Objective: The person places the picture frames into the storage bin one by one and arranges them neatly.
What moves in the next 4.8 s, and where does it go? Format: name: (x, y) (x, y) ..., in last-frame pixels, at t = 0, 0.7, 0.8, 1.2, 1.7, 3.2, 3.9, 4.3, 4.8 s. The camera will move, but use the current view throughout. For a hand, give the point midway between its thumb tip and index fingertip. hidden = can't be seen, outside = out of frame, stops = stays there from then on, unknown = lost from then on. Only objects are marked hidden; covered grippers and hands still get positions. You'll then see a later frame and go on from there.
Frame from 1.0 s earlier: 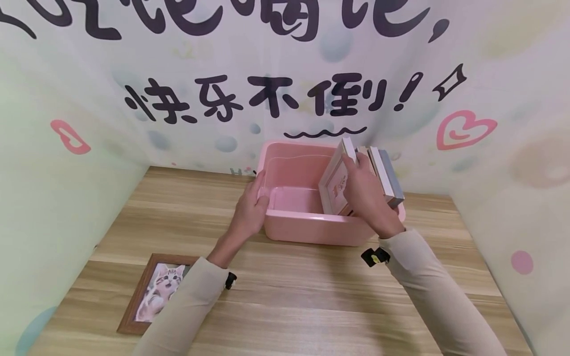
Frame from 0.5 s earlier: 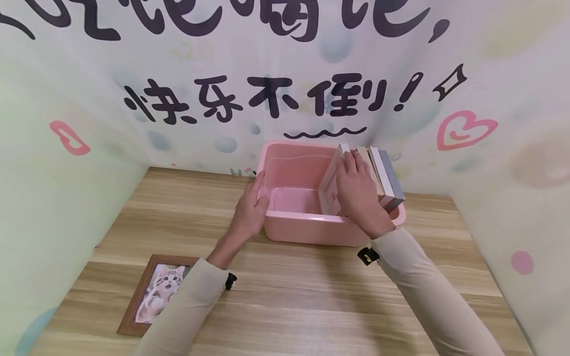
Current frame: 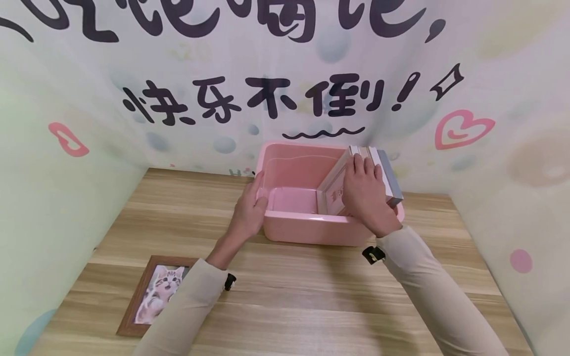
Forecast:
brown wooden frame with kitten picture: (159, 295) (159, 295) (159, 295) (159, 295) (159, 295) (189, 266) (225, 208) (251, 182) (294, 155)
left hand: (263, 182) (262, 182) (262, 182) (255, 181) (205, 223) (207, 230) (234, 173) (263, 151) (303, 127)
right hand: (347, 171) (374, 171) stops

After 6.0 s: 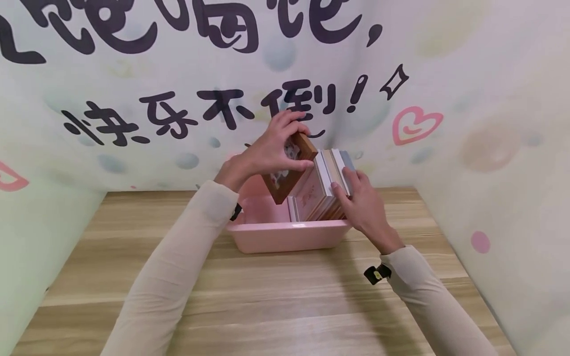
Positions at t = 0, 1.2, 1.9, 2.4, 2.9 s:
brown wooden frame with kitten picture: (287, 166) (294, 195) (294, 198) (297, 200) (299, 199)
left hand: (309, 151) (308, 192) (306, 201) (311, 201) (312, 195)

